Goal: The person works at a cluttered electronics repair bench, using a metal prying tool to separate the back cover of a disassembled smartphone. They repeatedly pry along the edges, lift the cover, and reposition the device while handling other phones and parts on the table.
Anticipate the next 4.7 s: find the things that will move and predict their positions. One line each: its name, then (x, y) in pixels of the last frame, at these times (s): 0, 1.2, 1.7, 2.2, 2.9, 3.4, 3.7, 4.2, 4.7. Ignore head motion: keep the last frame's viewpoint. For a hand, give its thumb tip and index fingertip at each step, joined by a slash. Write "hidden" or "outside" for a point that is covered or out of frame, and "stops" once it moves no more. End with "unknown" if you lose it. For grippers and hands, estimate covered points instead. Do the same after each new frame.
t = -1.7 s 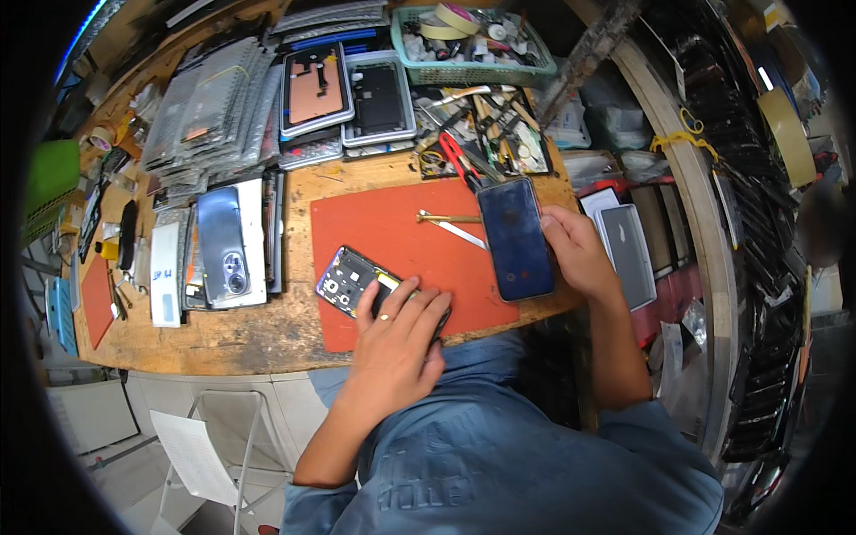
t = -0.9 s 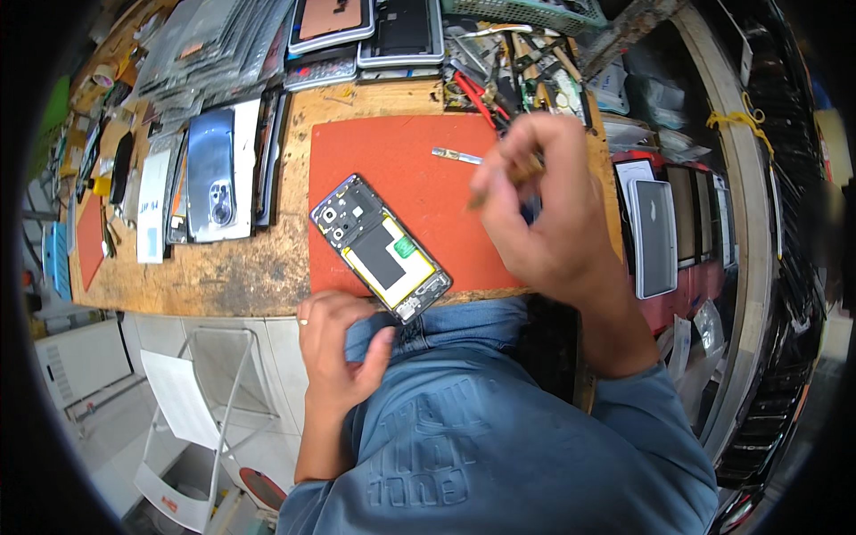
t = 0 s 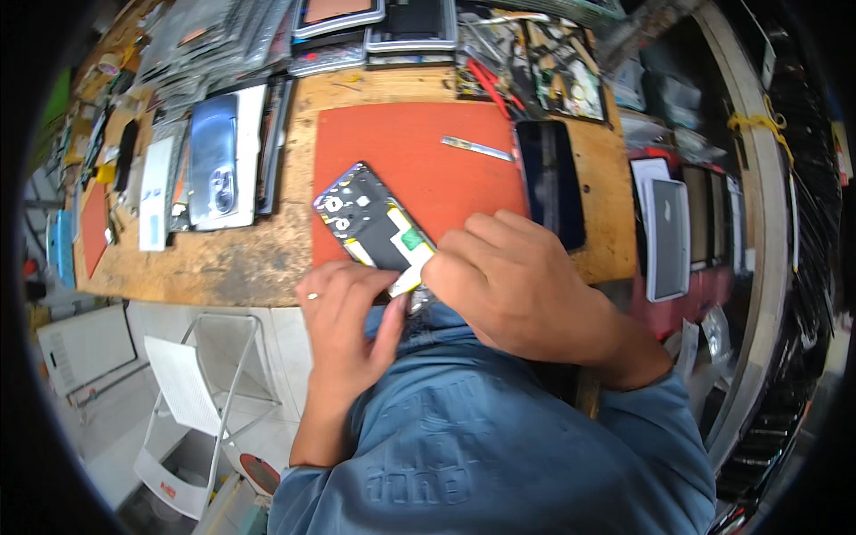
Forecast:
opened smartphone with exposed battery: (379, 235) (380, 223) (381, 219) (380, 221) (388, 239) stops
brass screwdriver: hidden hidden hidden hidden (472, 276) (468, 283) (466, 287) (462, 294) (466, 278)
left hand: (409, 307)/(399, 274) (416, 280)/(417, 260) (414, 279)/(414, 261) (421, 274)/(418, 262) (355, 262)/(350, 261) (379, 283)/(371, 294) (426, 290)/(428, 284) (434, 279)/(425, 281) (409, 270)/(409, 268)
right hand: (451, 290)/(451, 277) (442, 285)/(434, 249) (448, 293)/(444, 261) (473, 284)/(481, 269) (478, 264)/(498, 271) (455, 302)/(469, 294) (473, 306)/(466, 294) (470, 304)/(469, 284) (482, 292)/(481, 275)

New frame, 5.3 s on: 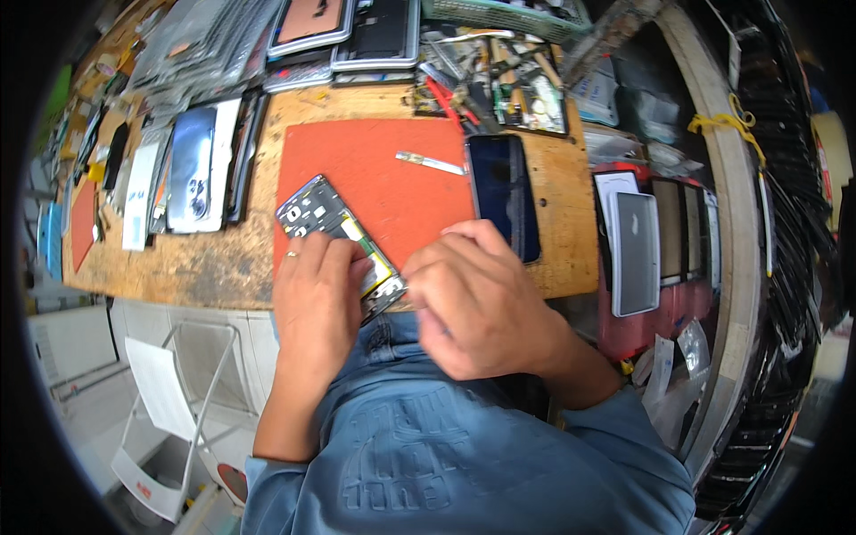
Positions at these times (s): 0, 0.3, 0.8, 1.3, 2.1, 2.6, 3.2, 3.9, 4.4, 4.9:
brass screwdriver: (415, 287) (417, 286) (422, 284) (425, 301) (397, 286) hidden hidden hidden hidden (412, 283)
left hand: (362, 265)/(354, 258) (354, 271)/(344, 269) (391, 296)/(388, 284) (387, 297)/(390, 286) (234, 254)/(237, 262) (196, 189)/(197, 192) (204, 181)/(200, 181) (235, 212)/(231, 205) (382, 305)/(374, 297) (341, 284)/(326, 279)
right hand: (421, 309)/(423, 291) (410, 316)/(410, 294) (435, 292)/(435, 278) (436, 307)/(445, 307) (406, 282)/(423, 286) (388, 293)/(398, 296) (403, 292)/(394, 286) (407, 312)/(390, 296) (410, 308)/(396, 292) (426, 284)/(430, 279)

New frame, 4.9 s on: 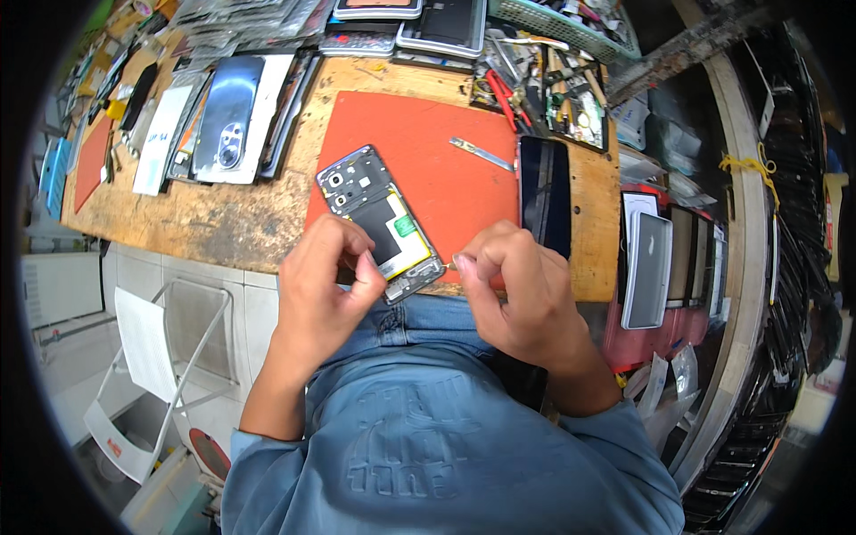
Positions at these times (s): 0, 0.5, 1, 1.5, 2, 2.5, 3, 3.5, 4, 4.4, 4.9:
opened smartphone with exposed battery: (380, 225) (380, 225) (377, 221) (380, 221) (377, 218) (379, 218) (380, 223) (380, 223) (383, 221) (387, 198) (384, 196)
brass screwdriver: (452, 266) hidden hidden hidden hidden hidden (423, 276) (418, 277) (413, 278) (419, 260) (427, 239)
left hand: (371, 259)/(359, 253) (357, 249)/(354, 236) (410, 294)/(396, 288) (412, 288)/(404, 283) (416, 285)/(411, 276) (412, 291)/(412, 278) (373, 250)/(354, 252) (376, 266)/(364, 266) (408, 315)/(389, 302) (412, 274)/(395, 269) (410, 248)/(395, 245)
right hand: (463, 270)/(475, 264) (440, 286)/(448, 279) (425, 306)/(426, 296) (439, 301)/(421, 285) (451, 296)/(440, 280) (472, 267)/(481, 265) (437, 278)/(445, 273) (416, 294)/(417, 289) (424, 290)/(418, 280) (431, 268)/(423, 254) (455, 248)/(445, 238)

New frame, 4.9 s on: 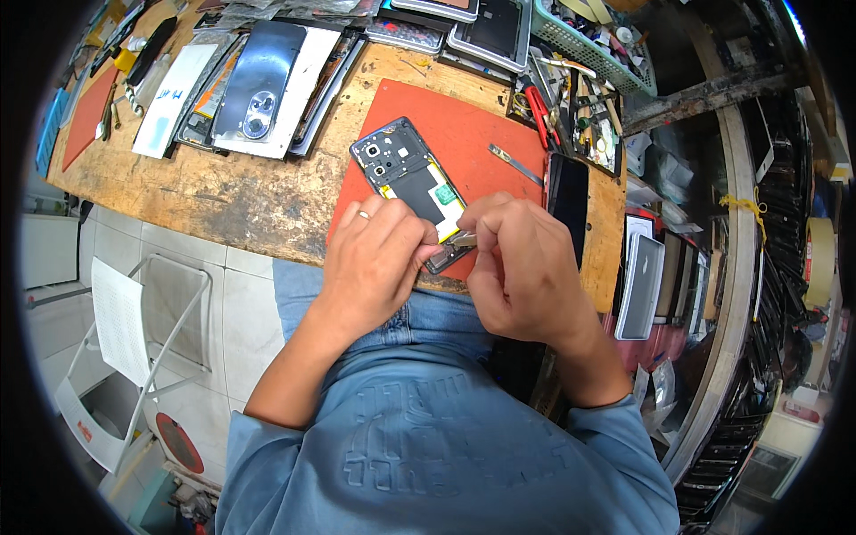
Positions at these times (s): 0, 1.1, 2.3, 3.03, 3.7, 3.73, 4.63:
left hand: (439, 247)/(426, 242) (433, 252)/(419, 247) (432, 255)/(426, 247) (435, 264)/(428, 258) (418, 259)/(409, 253) (420, 263)/(412, 257) (418, 270)/(417, 262)
right hand: (488, 251)/(491, 241) (469, 261)/(479, 251) (475, 272)/(471, 264) (486, 266)/(500, 259) (448, 266)/(463, 267) (445, 267)/(459, 268) (452, 283)/(450, 267)

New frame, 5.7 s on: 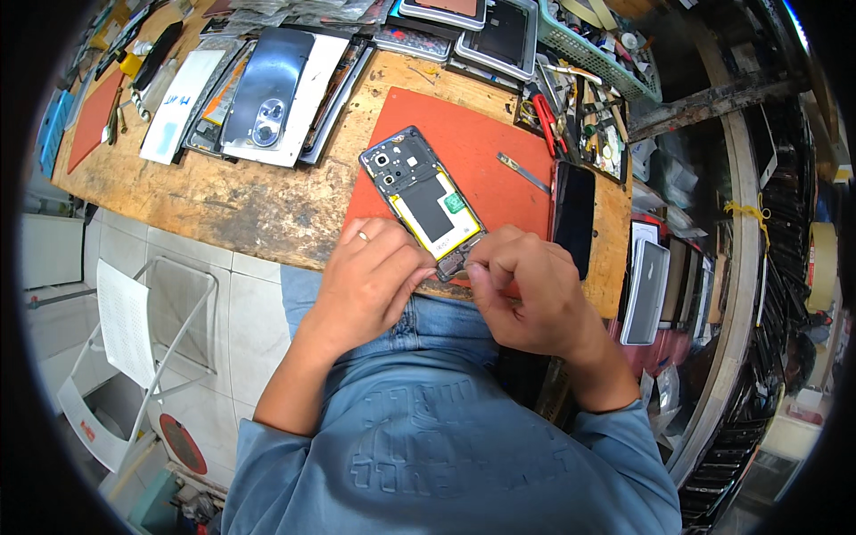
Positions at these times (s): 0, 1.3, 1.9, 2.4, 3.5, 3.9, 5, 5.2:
opened smartphone with exposed battery: (424, 201) (423, 201) (422, 202) (423, 200) (423, 205) (423, 205) (408, 196) (406, 198)
brass screwdriver: (464, 262) (457, 274) (469, 270) (458, 270) (452, 304) (465, 305) (499, 309) (520, 312)
left hand: (430, 273)/(422, 264) (432, 276)/(428, 268) (431, 278)/(427, 271) (430, 278)/(423, 269) (250, 114)/(248, 113) (247, 107)/(248, 99) (401, 276)/(392, 253) (398, 277)/(389, 250)
right hand: (471, 272)/(487, 268) (479, 288)/(469, 276) (476, 284)/(482, 266) (468, 272)/(483, 266) (445, 295)/(462, 289) (443, 307)/(463, 296) (481, 314)/(486, 308) (502, 298)/(504, 283)

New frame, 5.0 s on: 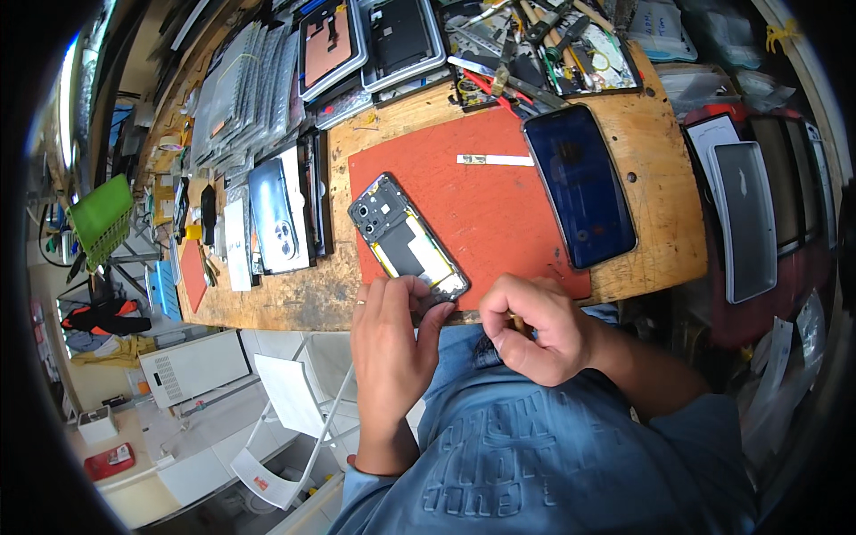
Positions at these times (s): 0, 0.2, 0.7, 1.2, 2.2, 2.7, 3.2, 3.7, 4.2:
opened smartphone with exposed battery: (407, 242) (408, 244) (412, 250) (407, 254) (417, 254) (416, 255) stops
brass screwdriver: (518, 324) (537, 324) (525, 324) hidden hidden (497, 304) (491, 306) hidden hidden
small black phone speaker cover: (447, 290) (447, 290) (447, 290) (440, 312) (444, 313) (418, 310) (364, 301) (345, 291) (277, 215)
left hand: (442, 308)/(419, 294) (441, 309)/(417, 292) (440, 323)/(421, 301) (439, 322)/(425, 304) (445, 326)/(423, 296) (422, 322)/(412, 309) (374, 311)/(366, 295) (356, 308)/(347, 290) (266, 239)/(260, 237)
right hand: (500, 333)/(494, 330) (512, 314)/(507, 298) (495, 308)/(482, 299) (473, 329)/(466, 300) (468, 323)/(475, 292) (466, 321)/(463, 295) (474, 305)/(469, 296) stops

